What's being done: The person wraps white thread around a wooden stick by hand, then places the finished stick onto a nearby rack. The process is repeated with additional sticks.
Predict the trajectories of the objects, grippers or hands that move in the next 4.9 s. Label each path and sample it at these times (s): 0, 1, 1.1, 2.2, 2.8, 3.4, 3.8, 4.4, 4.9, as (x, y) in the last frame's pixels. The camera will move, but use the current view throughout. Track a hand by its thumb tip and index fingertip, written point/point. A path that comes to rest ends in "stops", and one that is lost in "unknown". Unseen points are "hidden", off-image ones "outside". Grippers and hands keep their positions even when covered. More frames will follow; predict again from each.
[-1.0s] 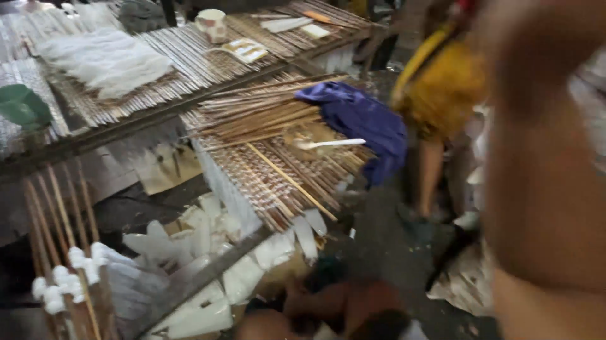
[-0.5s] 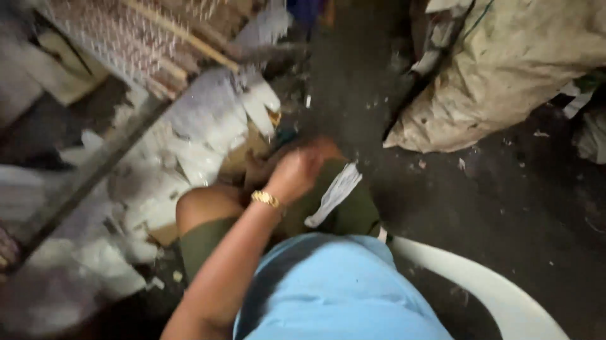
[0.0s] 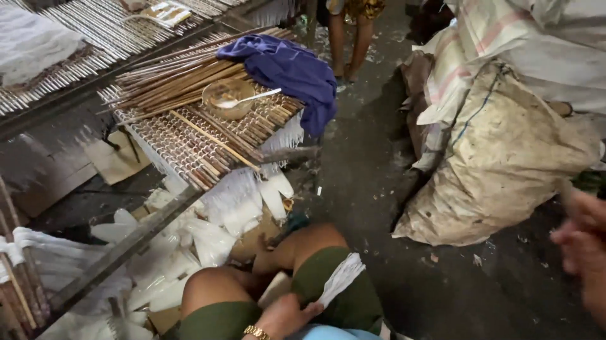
wooden stick: (570, 196) (471, 245) (469, 251) (454, 254) (452, 254) (450, 255) (336, 247) (300, 239) (291, 234)
white thread bundle: (342, 278) (330, 275) (311, 279) (276, 249) (311, 278) (299, 275) (328, 284) (322, 263) (328, 266)
left hand: (322, 306)/(299, 318) (311, 272)/(303, 273) (315, 263)/(306, 262) (295, 246)/(280, 246) (312, 262)/(293, 235) (283, 258)/(293, 248) (169, 263)/(179, 262) (313, 246)/(318, 244) (325, 256)/(333, 249)
right hand: (574, 226)/(567, 200) (432, 254)/(388, 223) (415, 252)/(371, 226) (353, 260)/(328, 247) (327, 263)/(323, 264) (320, 265)/(317, 255) (342, 254)/(333, 249) (352, 239)/(340, 232) (345, 240)/(340, 228)

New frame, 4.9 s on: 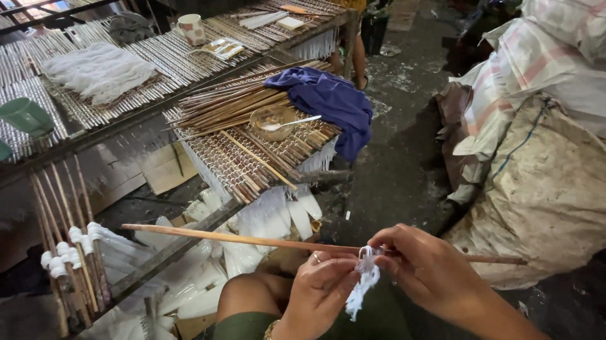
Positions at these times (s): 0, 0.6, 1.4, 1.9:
wooden stick: (327, 248) (333, 243) (366, 218) (440, 160)
white thread bundle: (363, 280) (353, 276) (366, 264) (480, 232)
single white thread strand: hidden hidden (280, 274) (209, 263)
left hand: (358, 271)/(367, 266) (311, 256)/(331, 263) (230, 250)/(248, 250) (198, 247)/(200, 234)
right hand: (379, 258)/(374, 247) (384, 249)/(378, 245) (410, 230)/(405, 225) (515, 198)/(510, 192)

